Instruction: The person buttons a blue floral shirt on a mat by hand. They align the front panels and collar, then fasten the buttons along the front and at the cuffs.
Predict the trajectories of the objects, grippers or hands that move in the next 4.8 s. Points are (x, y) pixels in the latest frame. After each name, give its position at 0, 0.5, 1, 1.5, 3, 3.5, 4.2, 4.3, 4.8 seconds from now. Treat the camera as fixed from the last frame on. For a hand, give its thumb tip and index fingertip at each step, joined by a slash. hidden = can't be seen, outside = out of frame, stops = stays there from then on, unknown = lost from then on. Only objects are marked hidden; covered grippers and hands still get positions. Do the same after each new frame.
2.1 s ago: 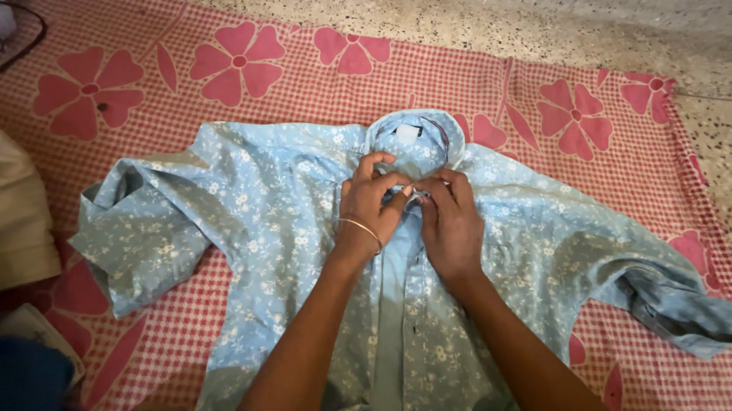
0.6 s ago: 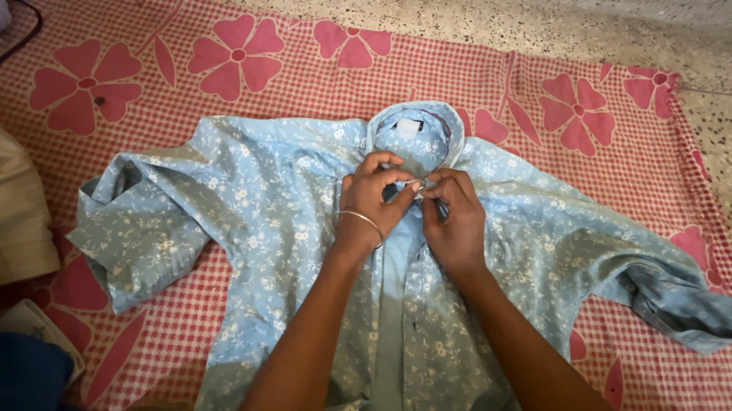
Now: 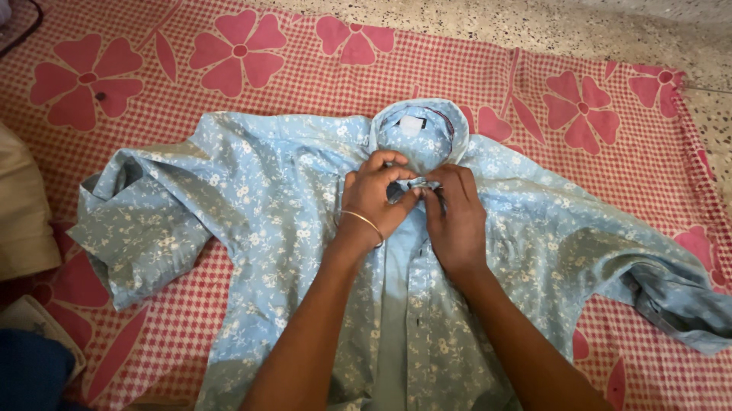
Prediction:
light blue floral shirt: (406, 292) (407, 291) (408, 294) (406, 292) (404, 291) (401, 294) (400, 302) (389, 300) (376, 334)
left hand: (419, 195)/(414, 181) (416, 185)/(411, 177) (421, 185)/(409, 185) (423, 177)/(409, 182) (422, 189)/(422, 183) (421, 181)/(414, 181) (422, 185)/(396, 145) (418, 223)/(394, 174) (373, 406)/(368, 339)
right hand: (426, 191)/(429, 176) (421, 193)/(426, 176) (428, 197)/(431, 189) (426, 195)/(431, 184) (432, 189)/(434, 174) (424, 195)/(446, 166) (435, 204)/(466, 168) (438, 215)/(455, 192) (403, 405)/(399, 372)

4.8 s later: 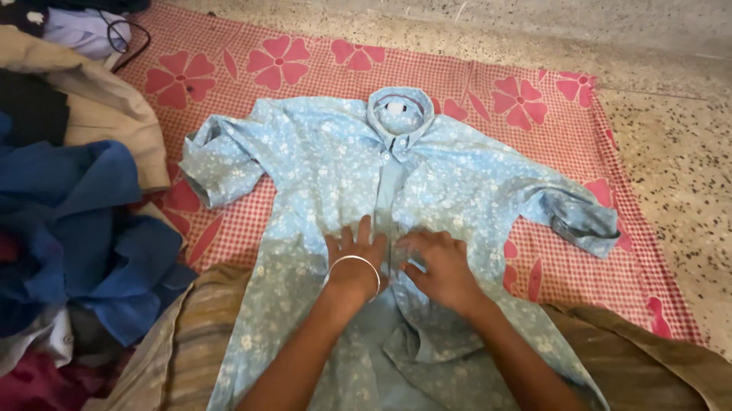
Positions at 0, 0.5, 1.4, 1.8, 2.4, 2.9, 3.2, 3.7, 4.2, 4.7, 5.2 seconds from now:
light blue floral shirt: (384, 226) (383, 222) (392, 227) (394, 229) (400, 227) (402, 224) (393, 224) (393, 219) stops
left hand: (382, 282)/(379, 238) (356, 266)/(372, 224) (329, 227)/(339, 184) (332, 213)/(336, 196) (345, 208)/(347, 185) (398, 248)/(395, 246) (377, 265)/(383, 256) (386, 232)/(387, 223) (392, 174)/(393, 172) stops
right hand: (403, 268)/(400, 245) (393, 251)/(408, 227) (439, 219)/(442, 213) (450, 211)/(451, 204) (474, 200)/(478, 196) (430, 237)/(424, 231) (400, 297)/(396, 275) (409, 210)/(405, 205) (403, 173)/(409, 167) stops

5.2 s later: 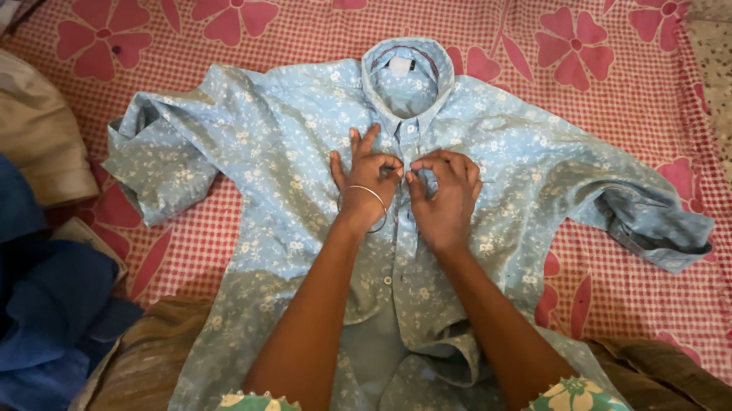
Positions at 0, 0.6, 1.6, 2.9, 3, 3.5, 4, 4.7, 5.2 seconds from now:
light blue floral shirt: (399, 227) (397, 226) (395, 224) (373, 221) (373, 222) (375, 225) (396, 226) (393, 225) (400, 224)
left hand: (399, 175)/(400, 174) (404, 170)/(400, 167) (395, 169)/(392, 163) (466, 245)/(467, 203) (464, 245)/(466, 202) (464, 243)/(465, 201) (481, 243)/(484, 200) (458, 227)/(458, 205) (209, 204)/(184, 166)
right hand: (409, 178)/(415, 167) (412, 173)/(415, 164) (411, 172)/(417, 167) (711, 198)/(716, 182) outside (534, 222)/(550, 176) (520, 258)/(523, 174) (519, 260)/(515, 176) (454, 217)/(435, 178)

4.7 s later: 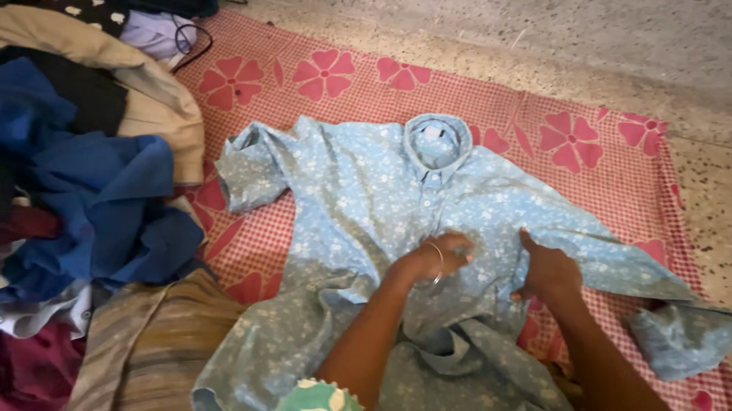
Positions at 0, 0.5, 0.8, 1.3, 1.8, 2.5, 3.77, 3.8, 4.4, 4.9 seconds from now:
light blue floral shirt: (416, 253) (424, 247) (426, 249) (405, 234) (410, 235) (431, 247) (421, 231) stops
left hand: (470, 263)/(472, 248) (284, 202)/(275, 171) (277, 197)/(268, 185) (101, 136)/(91, 117) (190, 153)/(161, 111) (338, 241)/(330, 236) (383, 306)/(378, 268) (380, 309)/(380, 268) (342, 275)/(363, 217) (373, 221)/(368, 237)
right hand: (519, 301)/(522, 230) (469, 247)/(458, 215) (304, 249)/(302, 225) (372, 214)/(370, 204) (316, 254)/(304, 223) (544, 316)/(547, 325) (496, 316)/(489, 289) (499, 317)/(490, 291) (476, 295)/(474, 286) (513, 352)/(507, 348)

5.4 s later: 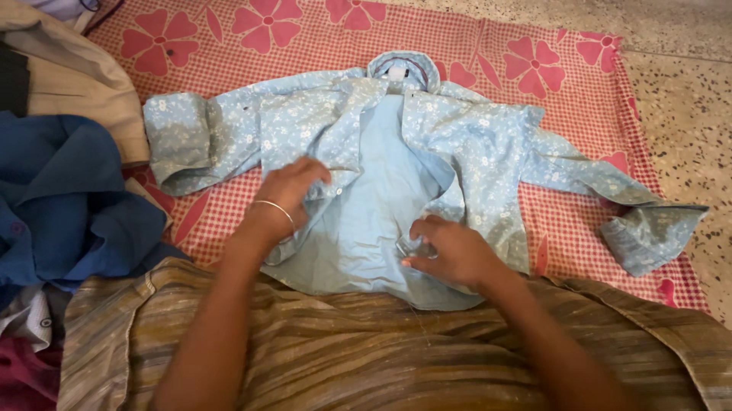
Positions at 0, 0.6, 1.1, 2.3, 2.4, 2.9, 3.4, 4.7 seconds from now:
light blue floral shirt: (392, 185) (391, 189) (386, 189) (399, 193) (397, 193) (411, 240) (409, 282) (393, 229)
left hand: (302, 198)/(320, 179) (310, 190)/(309, 186) (356, 196)/(350, 202) (289, 190)/(277, 159) (284, 183)/(277, 153) (232, 254)/(253, 221) (218, 373)/(243, 324) (392, 300)/(392, 290)
right hand: (411, 258)/(419, 241) (414, 266)/(409, 261) (415, 262)/(406, 249) (499, 203)/(521, 178) (508, 201)/(517, 180) (602, 269)/(589, 265) (618, 361)/(614, 351) (421, 266)/(411, 257)

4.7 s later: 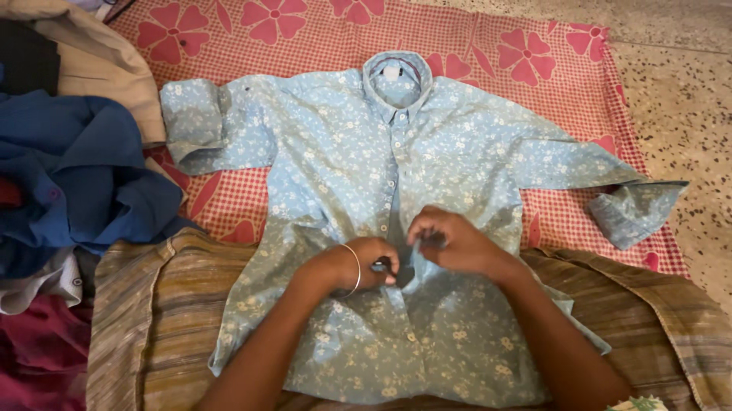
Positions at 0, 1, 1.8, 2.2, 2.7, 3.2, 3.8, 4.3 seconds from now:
left hand: (391, 285)/(392, 275) (389, 183)/(385, 182) stops
right hand: (420, 251)/(410, 242) (402, 187)/(407, 175) (401, 187)/(399, 182) (393, 194)/(399, 180) (391, 191)/(399, 176) (397, 191)/(400, 181) stops

